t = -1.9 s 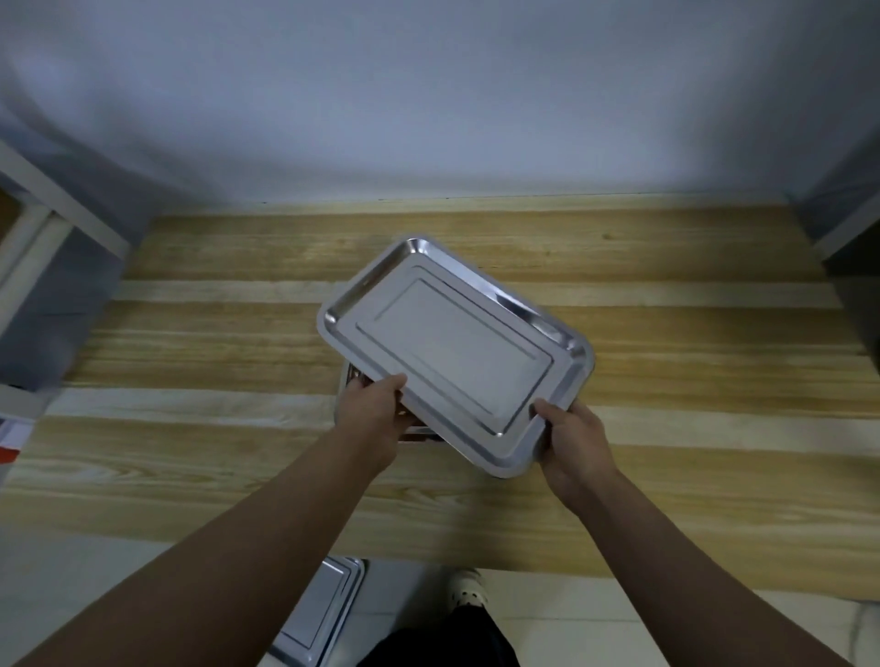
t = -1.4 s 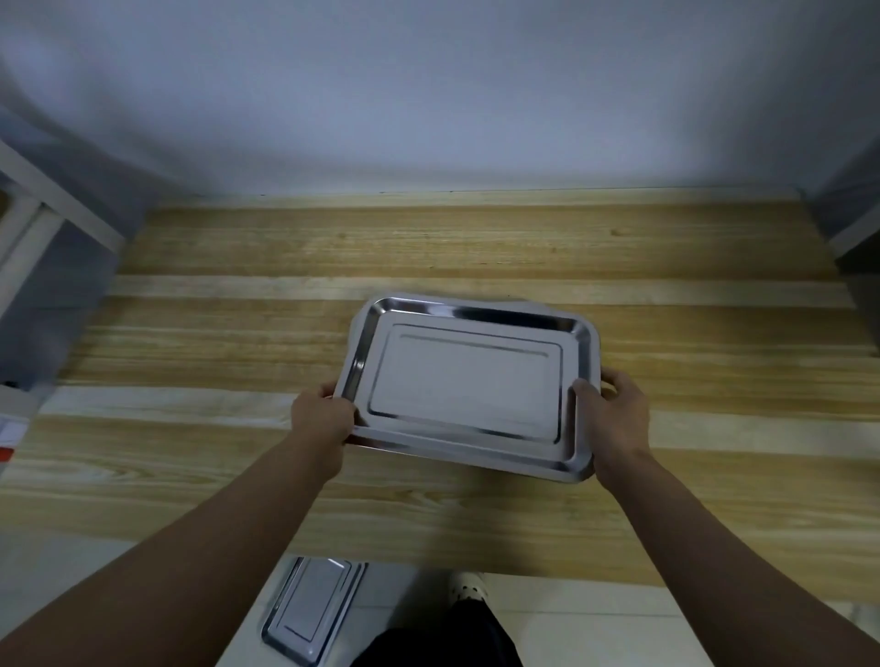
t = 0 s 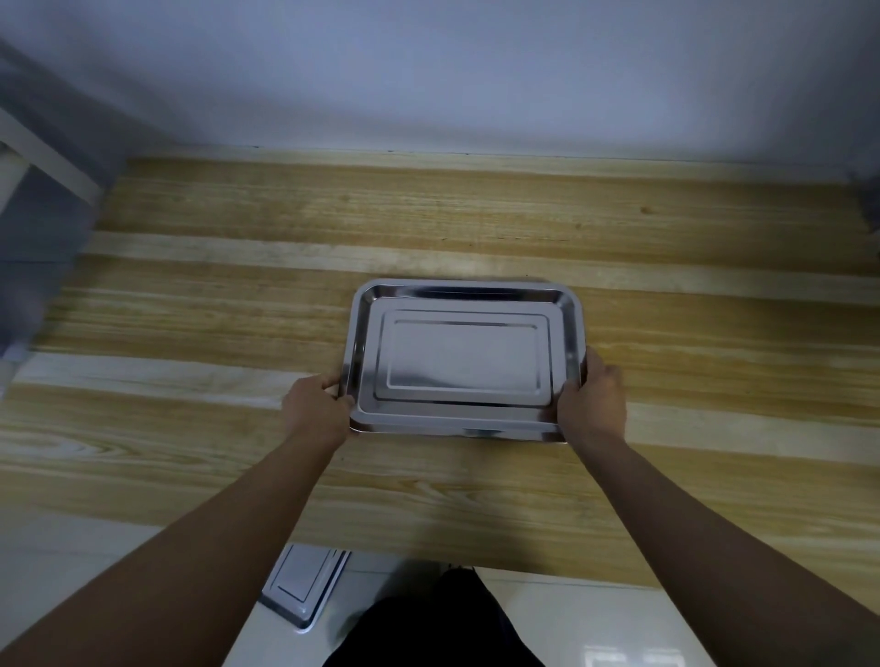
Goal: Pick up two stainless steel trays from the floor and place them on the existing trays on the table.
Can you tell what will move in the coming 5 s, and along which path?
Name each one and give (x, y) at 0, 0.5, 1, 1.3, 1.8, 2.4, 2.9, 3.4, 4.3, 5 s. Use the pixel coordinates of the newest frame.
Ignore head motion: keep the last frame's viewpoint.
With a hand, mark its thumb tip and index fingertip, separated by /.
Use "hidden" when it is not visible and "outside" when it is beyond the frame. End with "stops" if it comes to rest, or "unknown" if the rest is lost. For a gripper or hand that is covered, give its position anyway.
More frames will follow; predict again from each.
stainless steel tray: (303, 580) (303, 580) (303, 580) (303, 580) (303, 580) (303, 580) (303, 580) (303, 580) (303, 569) (283, 574)
left hand: (352, 398)/(344, 375) (357, 410)/(346, 397) (326, 447)/(326, 437) (254, 507)/(259, 497) outside outside (314, 651)/(321, 643) (324, 602)/(329, 601) (330, 591)/(336, 587) (296, 601)/(295, 593)
right hand: (573, 384)/(579, 356) (556, 395)/(579, 349) (466, 404)/(459, 372) (399, 438)/(380, 422) (245, 620)/(233, 618) (290, 624)/(293, 627) (332, 581)/(341, 582) (348, 533)/(352, 527) (344, 525)/(343, 514) (324, 537)/(324, 532)

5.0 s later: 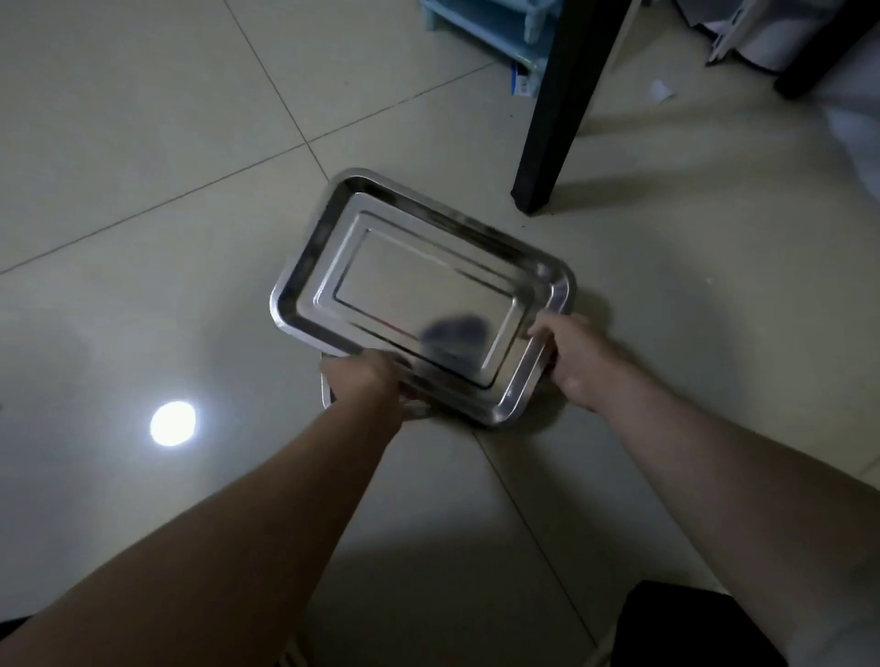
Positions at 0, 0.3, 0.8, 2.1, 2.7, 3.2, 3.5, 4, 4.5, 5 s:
stainless steel tray: (422, 297) (419, 341) (383, 324) hidden hidden hidden hidden hidden hidden hidden
left hand: (379, 361)/(388, 349) (332, 347)/(329, 344) (179, 334)/(233, 332) unknown
right hand: (524, 333)/(528, 328) (517, 292)/(513, 312) (526, 270)/(537, 338) unknown

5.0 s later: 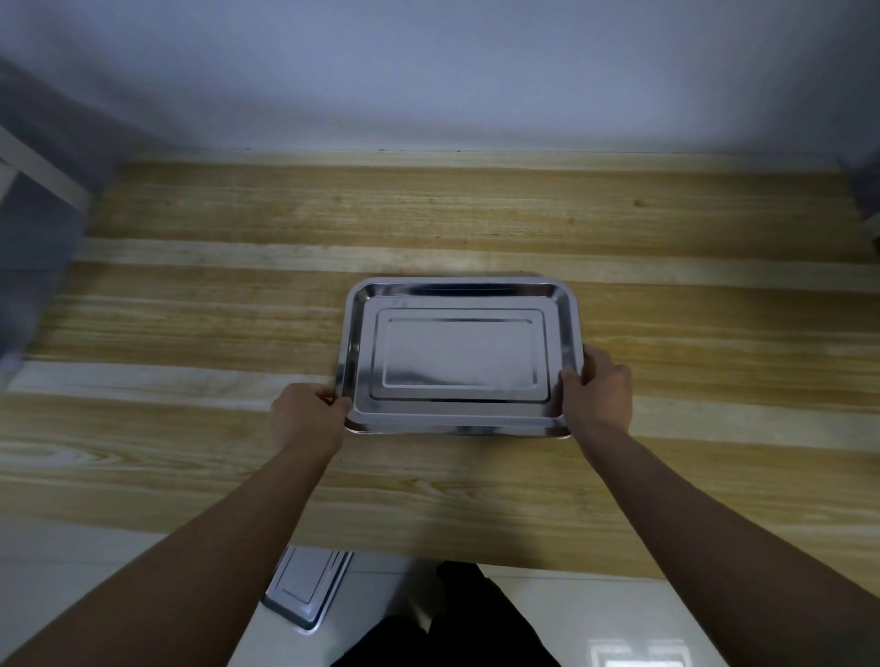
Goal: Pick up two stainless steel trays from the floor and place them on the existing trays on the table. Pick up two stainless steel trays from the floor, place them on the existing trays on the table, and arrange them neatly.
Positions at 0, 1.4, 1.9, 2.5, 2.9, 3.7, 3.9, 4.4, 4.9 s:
stainless steel tray: (307, 580) (307, 580) (307, 580) (307, 580) (307, 580) (305, 568) (311, 561) (316, 566) (305, 565)
left hand: (346, 396)/(343, 396) (285, 468)/(292, 460) (181, 643)/(195, 629) outside outside (299, 622)/(298, 632) (296, 616)/(297, 625) (296, 617)/(299, 618) (283, 625)/(283, 629)
right hand: (568, 367)/(581, 346) (416, 418)/(402, 411) (280, 570)/(264, 578) (283, 656)/outside (330, 616)/(320, 626) (360, 533)/(357, 539) (353, 525)/(348, 523) (349, 523)/(347, 528) (321, 526)/(332, 533)

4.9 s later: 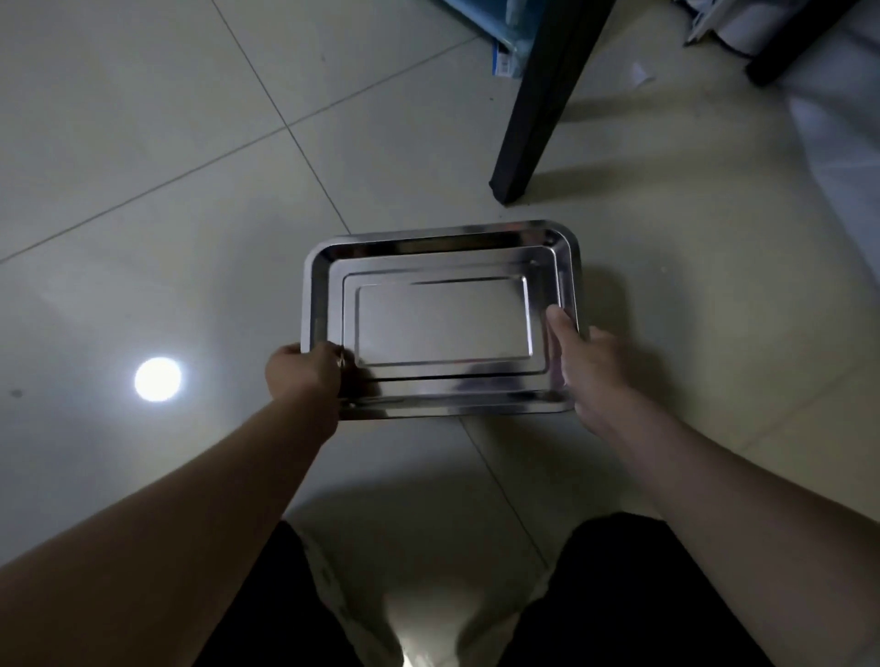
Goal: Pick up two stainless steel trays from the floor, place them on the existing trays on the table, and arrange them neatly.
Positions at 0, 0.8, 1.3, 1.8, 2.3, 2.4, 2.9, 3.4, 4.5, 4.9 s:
stainless steel tray: (441, 320) outside hidden hidden hidden hidden hidden hidden hidden hidden

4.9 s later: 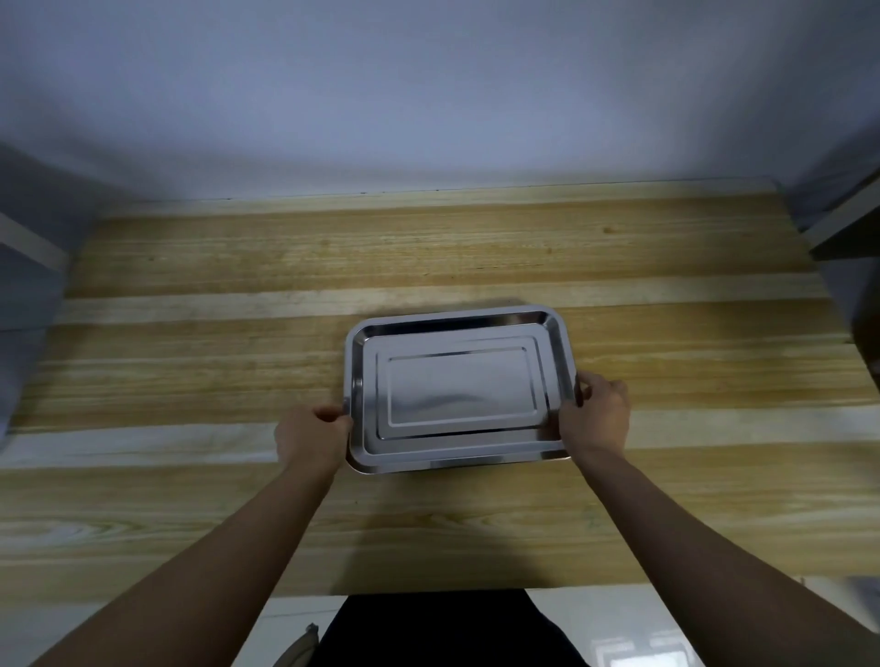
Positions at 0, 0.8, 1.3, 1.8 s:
left hand: (346, 420)/(348, 411) (322, 401)/(313, 381) (340, 420)/(341, 412) (355, 409)/(353, 402)
right hand: (574, 404)/(577, 380) (560, 357)/(562, 371) (564, 395)/(563, 377) (566, 391)/(575, 367)

